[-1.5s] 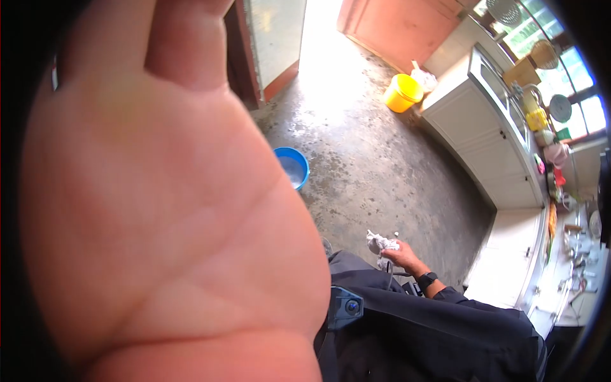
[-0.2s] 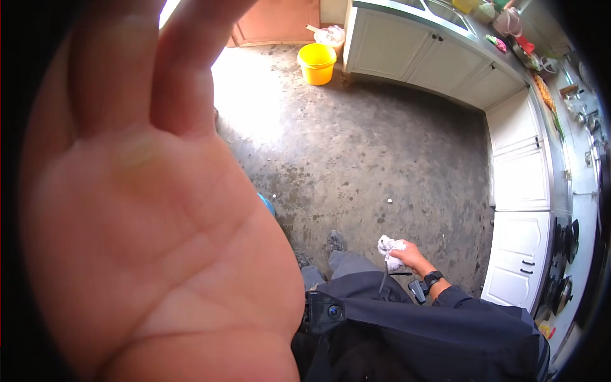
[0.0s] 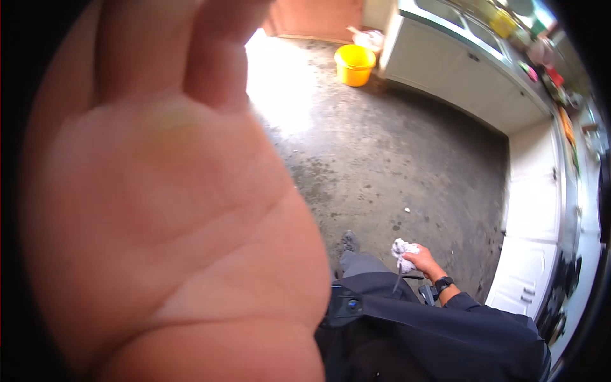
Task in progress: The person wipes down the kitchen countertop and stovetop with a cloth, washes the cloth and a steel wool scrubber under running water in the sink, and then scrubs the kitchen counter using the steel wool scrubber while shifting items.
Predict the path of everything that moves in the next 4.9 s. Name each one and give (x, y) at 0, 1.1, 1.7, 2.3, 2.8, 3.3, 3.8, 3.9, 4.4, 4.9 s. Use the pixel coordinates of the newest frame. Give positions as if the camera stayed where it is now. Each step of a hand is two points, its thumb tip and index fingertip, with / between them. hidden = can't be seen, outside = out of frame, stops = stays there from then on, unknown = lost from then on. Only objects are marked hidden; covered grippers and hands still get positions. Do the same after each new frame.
off-white cloth: (404, 252) (355, 220) (347, 239) (345, 257) (331, 253) (324, 262) (342, 289) (343, 300) (356, 311) (331, 302)
right hand: (404, 256)/(406, 248) (360, 224)/(355, 216) (353, 243)/(346, 233) (355, 260)/(341, 242) (345, 249)/(328, 238) (334, 257)/(320, 250) (355, 287)/(337, 278) (356, 295)/(337, 287) (368, 302)/(342, 302) (348, 302)/(314, 295)

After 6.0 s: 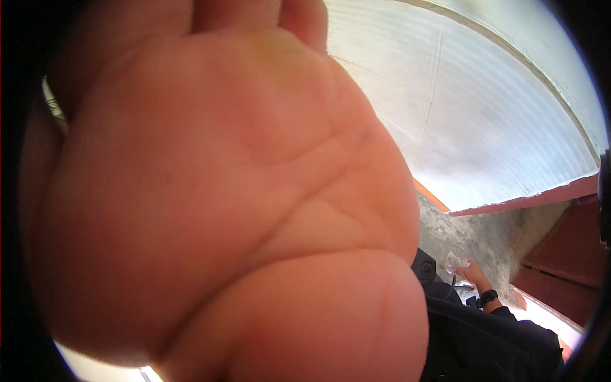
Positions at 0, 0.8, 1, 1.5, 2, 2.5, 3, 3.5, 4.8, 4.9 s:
off-white cloth: (454, 263) (437, 230) (421, 221) (338, 291) outside outside outside outside outside outside
left hand: (99, 96)/outside (320, 210)/(321, 200) (324, 264)/(321, 254) (323, 345)/(314, 337) outside outside outside outside outside outside
right hand: (455, 271)/(459, 263) (435, 233)/(435, 225) (419, 226)/(416, 221) (330, 313)/(323, 301) outside outside outside outside (136, 381)/(135, 377) (143, 376)/(145, 373)

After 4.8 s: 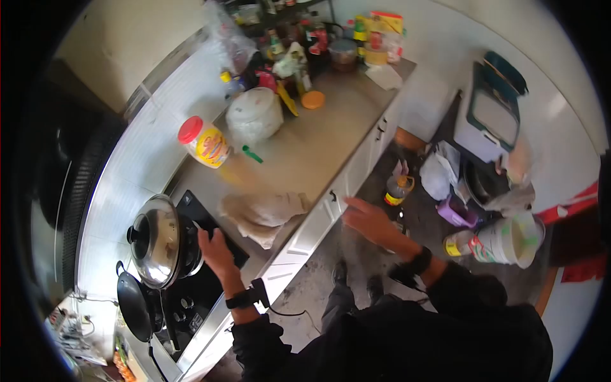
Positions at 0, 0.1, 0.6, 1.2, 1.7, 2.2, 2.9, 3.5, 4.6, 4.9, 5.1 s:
off-white cloth: (263, 214) (263, 214) (251, 205) (220, 191) (200, 182) (246, 207) (268, 284) outside outside outside outside
left hand: (219, 229)/(205, 226) (238, 220)/(219, 217) (255, 200)/(236, 194) (209, 181)/(198, 176) (199, 174)/(190, 170) (255, 198)/(240, 192) (277, 294)/(279, 294) outside outside outside outside
right hand: (345, 220)/(344, 202) (360, 224)/(361, 217) (375, 235)/(375, 234) (295, 163)/(290, 149) (293, 163)/(289, 149) (296, 166)/(289, 152) (308, 172)/(302, 161) (294, 365)/(292, 359) outside outside outside

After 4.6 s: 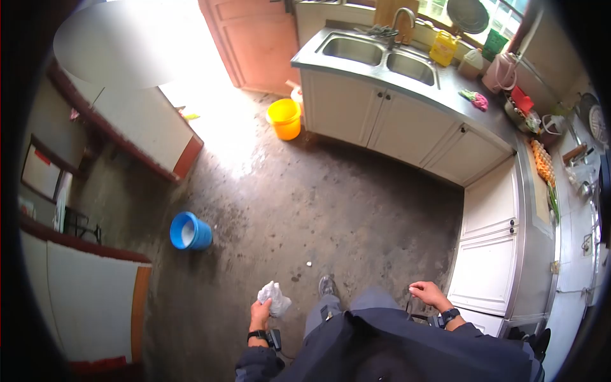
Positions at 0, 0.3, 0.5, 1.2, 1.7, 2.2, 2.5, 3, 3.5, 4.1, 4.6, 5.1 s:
off-white cloth: (274, 299) (274, 255) (270, 236) hidden hidden hidden hidden hidden hidden hidden hidden hidden
pink cloth: (479, 100) (479, 100) (479, 100) (479, 100) (479, 100) (484, 101) (497, 85) (428, 56) (392, 57) (403, 64) stops
left hand: (270, 300)/(270, 298) (265, 260)/(264, 256) (259, 238)/(259, 236) (223, 162)/(224, 165) (339, 81)/(339, 84) (398, 67)/(396, 69) (409, 56)/(410, 58) (414, 33)/(420, 41) (395, 35)/(397, 37) (400, 39)/(402, 43) stops
right hand: (411, 289)/(410, 288) (399, 237)/(399, 238) (392, 196)/(392, 197) (398, 123)/(399, 128) (471, 86)/(472, 91) (485, 88)/(489, 91) (506, 70)/(503, 69) (439, 34)/(434, 33) (409, 28)/(411, 28) (403, 21)/(404, 23) (406, 23)/(406, 25) (418, 20)/(418, 22)

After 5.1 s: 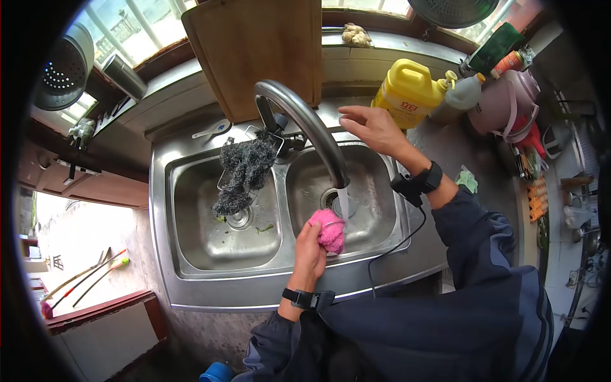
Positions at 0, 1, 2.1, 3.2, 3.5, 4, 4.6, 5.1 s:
pink cloth: (328, 230) (341, 228) (353, 228) (364, 223) (350, 236) (358, 227) (351, 227) (349, 223)
left hand: (318, 222)/(324, 213) (332, 219)/(335, 217) (355, 231)/(348, 221) (373, 238)/(365, 225) (343, 223)/(338, 222) (376, 235)/(367, 226) (344, 225)/(345, 218) (324, 228)/(323, 216)
right hand: (344, 121)/(344, 111) (352, 226)/(350, 221) (360, 217)/(351, 218) (356, 219)/(347, 224) (359, 220)/(349, 220) (366, 220)/(357, 219) (366, 225)/(362, 224) (377, 211)/(373, 208)

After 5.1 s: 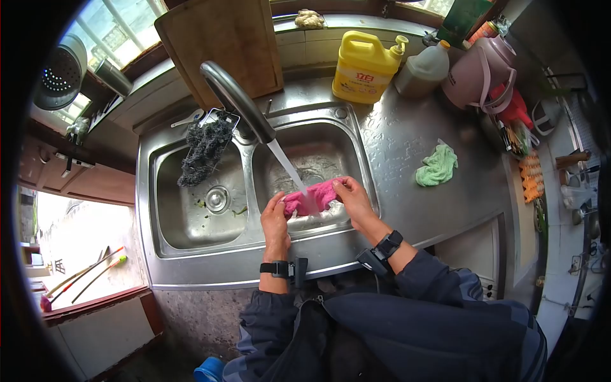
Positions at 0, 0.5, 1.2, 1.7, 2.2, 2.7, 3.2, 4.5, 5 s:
pink cloth: (311, 199) (307, 209) (347, 199) (324, 197) (317, 192) (365, 155) (386, 147) stops
steel wool scrubber: (201, 158) (201, 158) (201, 158) (201, 158) (201, 158) (201, 158) (201, 158) (159, 169) (191, 127)
left hand: (283, 202)/(284, 192) (278, 205)/(275, 193) (348, 204)/(355, 188) (350, 217)/(351, 194) (339, 218)/(337, 192) (366, 221)/(369, 191) (197, 195)/(197, 185) (138, 173)/(142, 153) (170, 126)/(174, 111)
right hand: (334, 183)/(332, 182) (337, 188)/(335, 178) (348, 194)/(326, 194) (344, 184)/(319, 195) (338, 178)/(313, 189) (382, 134)/(371, 131) (410, 135)/(416, 125) (272, 227)/(265, 221) (243, 192)/(231, 200)

